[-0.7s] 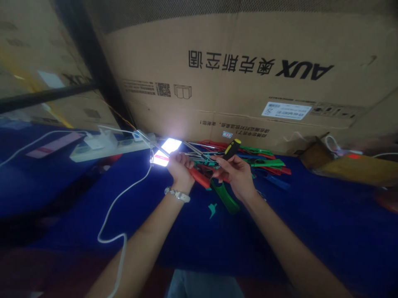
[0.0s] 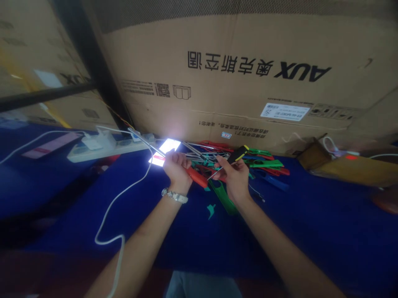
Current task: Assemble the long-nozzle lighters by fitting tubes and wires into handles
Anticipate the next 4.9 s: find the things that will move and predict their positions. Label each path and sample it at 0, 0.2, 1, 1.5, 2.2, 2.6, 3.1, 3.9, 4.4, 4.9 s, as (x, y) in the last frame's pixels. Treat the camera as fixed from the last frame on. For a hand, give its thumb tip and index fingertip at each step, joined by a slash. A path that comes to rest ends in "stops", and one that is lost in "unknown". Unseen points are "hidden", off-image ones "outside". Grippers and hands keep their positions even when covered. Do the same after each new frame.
red long-nozzle lighter: (190, 172) (189, 171) (191, 174) (191, 174) (190, 175) (189, 173) (189, 174) (190, 170) (193, 165) (189, 160)
black and yellow screwdriver: (234, 156) (231, 149) (230, 151) (230, 151) (231, 153) (226, 149) (241, 150) (219, 170) (207, 181) (207, 181)
left hand: (177, 149)/(174, 164) (174, 150)/(171, 163) (177, 149)/(173, 165) (177, 149)/(173, 166) (176, 151)/(172, 166) (175, 151)/(172, 166) (173, 151)/(171, 165) (170, 138)/(179, 156) (193, 140)/(197, 146) (199, 150)/(200, 153)
right hand: (217, 155)/(225, 161) (223, 155)/(220, 156) (217, 159)/(225, 165) (220, 159)/(222, 165) (216, 160)/(224, 167) (220, 161)/(219, 162) (230, 152)/(233, 159) (199, 187)/(206, 184) (196, 188)/(206, 192) (188, 200)/(191, 199)

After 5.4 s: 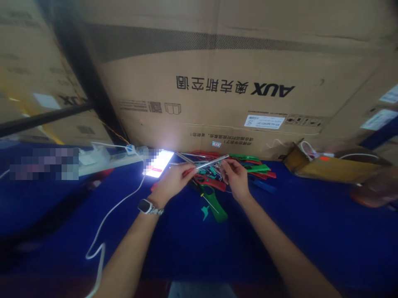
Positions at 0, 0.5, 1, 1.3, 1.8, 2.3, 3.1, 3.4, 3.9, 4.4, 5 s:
left hand: (198, 174)/(196, 175) (195, 178)/(198, 175) (196, 175)/(194, 175) (193, 176)/(194, 171) (192, 174)/(190, 174) (191, 174)/(189, 174) (193, 174)/(190, 178) (193, 174)/(191, 178) (195, 173)/(194, 175) (198, 174)/(198, 174) (197, 177)/(193, 185)
right hand: (222, 160)/(223, 163) (225, 161)/(223, 160) (222, 163)/(223, 164) (222, 163)/(224, 163) (219, 166)/(220, 162) (224, 162)/(221, 159) (222, 165)/(224, 162) (224, 163)/(225, 160) (222, 161)/(222, 158) (231, 157)/(226, 149) (223, 162)/(220, 159)

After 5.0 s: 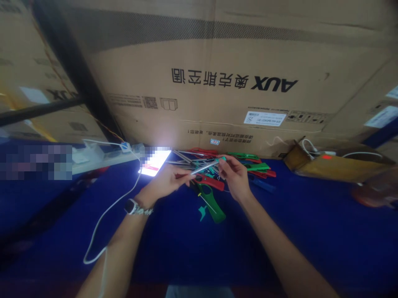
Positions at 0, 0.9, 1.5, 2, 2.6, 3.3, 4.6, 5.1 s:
red long-nozzle lighter: (182, 176) (183, 177) (172, 187) (169, 185) (170, 184) (185, 179) (191, 179) (192, 171)
small teal nozzle collar: (224, 160) (223, 158) (215, 170) (212, 170) hidden hidden (187, 156) (185, 161)
left hand: (194, 177)/(190, 185) (197, 176)/(191, 184) (211, 175)/(206, 182) (209, 175)/(204, 185) (208, 187)/(207, 158) (199, 180)/(197, 182) (195, 156)/(193, 161) (184, 144)/(191, 156)
right hand: (221, 160)/(218, 157) (219, 158)/(216, 156) (218, 161)/(219, 171) (212, 165)/(214, 176) (219, 161)/(219, 173) (213, 163)/(215, 176) (188, 189)/(195, 173) (195, 182)/(192, 183)

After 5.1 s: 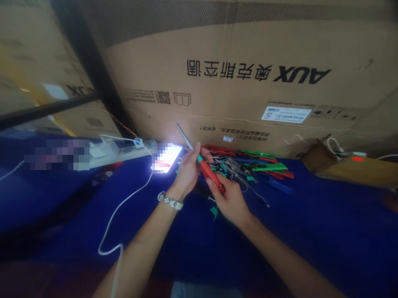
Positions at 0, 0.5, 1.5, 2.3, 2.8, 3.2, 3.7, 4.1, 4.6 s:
red long-nozzle lighter: (206, 170) (209, 170) (215, 176) (211, 172) (212, 173) (211, 168) (223, 151) (220, 150) (224, 150)
small teal nozzle collar: (200, 159) (203, 160) (209, 163) hidden hidden (203, 157) (214, 149) stops
left hand: (200, 141)/(206, 153) (210, 146)/(210, 162) (208, 152)/(215, 158) (206, 153)/(214, 160) (205, 154)/(214, 162) (209, 156)/(208, 159) (200, 150)/(199, 151) (200, 152)/(202, 151) (210, 187)/(210, 183)
right hand: (209, 181)/(206, 181) (208, 177)/(208, 187) (207, 181)/(211, 179) (214, 173)/(212, 178) (215, 172)/(213, 179) (214, 175)/(213, 166) (233, 156)/(228, 148) (228, 151)/(225, 144) (215, 182)/(215, 176)

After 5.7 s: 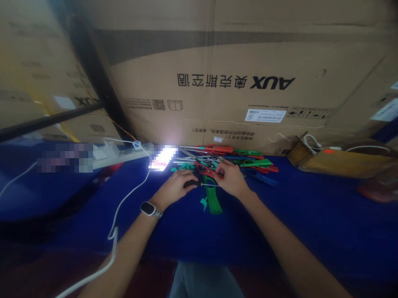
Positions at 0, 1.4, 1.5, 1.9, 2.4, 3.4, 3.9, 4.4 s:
black and yellow screwdriver: (194, 183) (203, 169) (205, 168) (209, 164) stops
green lighter handle shell: (213, 199) (210, 181) (209, 183) (209, 183) (209, 183) (209, 183) (209, 183) (202, 182)
red lighter handle shell: (212, 174) (220, 175) (221, 176) (215, 174) (211, 174) (209, 171) (209, 175) (208, 175)
left hand: (198, 186)/(200, 183) (209, 173)/(208, 169) (213, 170)/(212, 166) (197, 168)/(196, 169) (191, 177)/(192, 175) (197, 161)/(196, 161) (197, 174)/(189, 172) (199, 188)/(198, 181)
right hand: (214, 173)/(215, 175) (216, 176)/(213, 171) (218, 176)/(215, 169) (223, 167)/(220, 162) (218, 168)/(216, 165) (208, 176)/(210, 167) (214, 177)/(212, 170) (210, 182)/(210, 174)

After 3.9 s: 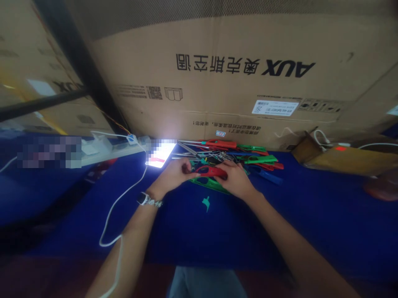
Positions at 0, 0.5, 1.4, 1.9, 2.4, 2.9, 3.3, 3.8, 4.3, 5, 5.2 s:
green lighter handle shell: (210, 185) (204, 182) (240, 156) (252, 155) (263, 156) (260, 157) (215, 169) (209, 180) stops
silver metal nozzle tube: hidden hidden hidden hidden hidden hidden hidden hidden (185, 156) (190, 146) (191, 142)
left hand: (198, 172)/(189, 169) (200, 187)/(198, 179) (226, 156)/(228, 153) (244, 152)/(248, 147) (246, 160)/(247, 158) (242, 152)/(238, 152) (203, 160)/(201, 164) (197, 183)/(199, 181) (190, 168)/(189, 173) (184, 149)/(186, 152) (196, 137)/(197, 140)
right hand: (216, 174)/(213, 167) (212, 180)/(211, 171) (240, 162)/(232, 151) (257, 154)/(251, 146) (268, 169)/(263, 164) (261, 165)/(262, 150) (220, 174)/(215, 167) (216, 188)/(208, 175) (200, 160)/(201, 156) (203, 151)/(203, 153) (206, 150)/(205, 150)

